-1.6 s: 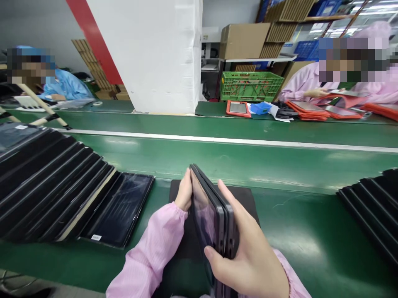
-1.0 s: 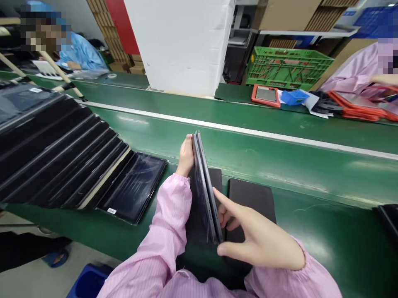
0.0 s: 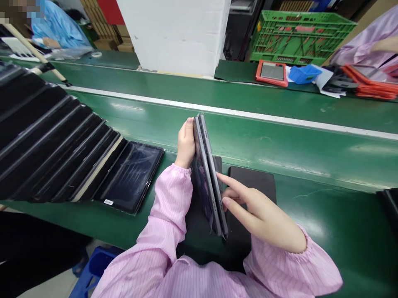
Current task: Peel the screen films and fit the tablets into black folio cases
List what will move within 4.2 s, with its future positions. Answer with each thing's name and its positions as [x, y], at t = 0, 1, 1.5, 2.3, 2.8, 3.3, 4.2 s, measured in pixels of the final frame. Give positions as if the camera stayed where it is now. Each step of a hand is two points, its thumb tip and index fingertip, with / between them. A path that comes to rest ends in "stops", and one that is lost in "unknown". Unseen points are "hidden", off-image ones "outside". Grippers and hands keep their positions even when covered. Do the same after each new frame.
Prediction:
pair of film-covered tablets: [209, 176] [212, 184] [222, 202] [230, 190] [233, 205] [236, 201] [241, 192]
left hand: [190, 117]/[201, 123] [196, 117]/[209, 121] [211, 126]/[231, 132] [199, 121]/[206, 125] [219, 146]/[219, 156] [222, 143]/[222, 155] [229, 140]/[222, 152]
right hand: [225, 198]/[211, 174] [233, 211]/[215, 180] [235, 215]/[224, 177] [242, 188]/[241, 182] [221, 228]/[236, 237] [218, 227]/[223, 222] [233, 239]/[233, 220]

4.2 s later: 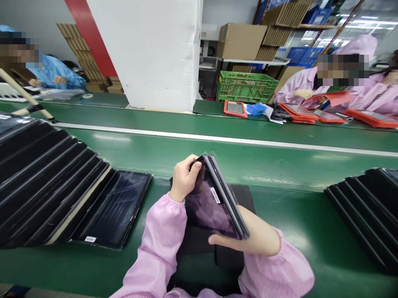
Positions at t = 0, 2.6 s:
right hand: [213, 239]/[212, 225] [225, 191]/[206, 198]

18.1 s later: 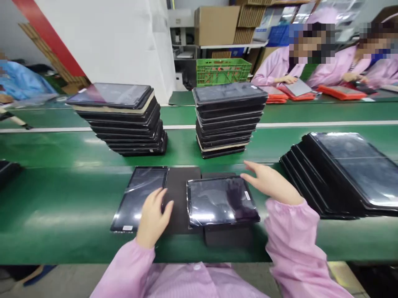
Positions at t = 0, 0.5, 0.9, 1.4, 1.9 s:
left hand: [170, 199]/[166, 189] [226, 187]/[214, 179] [227, 186]/[214, 180] [226, 182]/[215, 178] [229, 173]/[213, 173]
right hand: [242, 175]/[242, 162] [285, 166]/[278, 152] [309, 169]/[302, 154] unknown

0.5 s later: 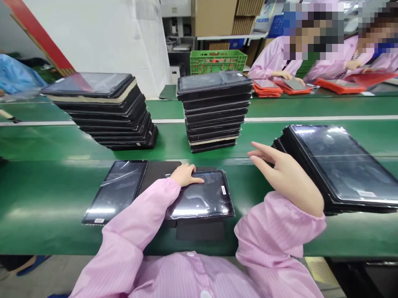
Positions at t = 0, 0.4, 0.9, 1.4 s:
left hand: [204, 181]/[195, 173] [206, 180]/[195, 174] [204, 175]/[195, 172] [202, 166]/[189, 166]
right hand: [251, 157]/[249, 143] [273, 160]/[271, 145] unknown

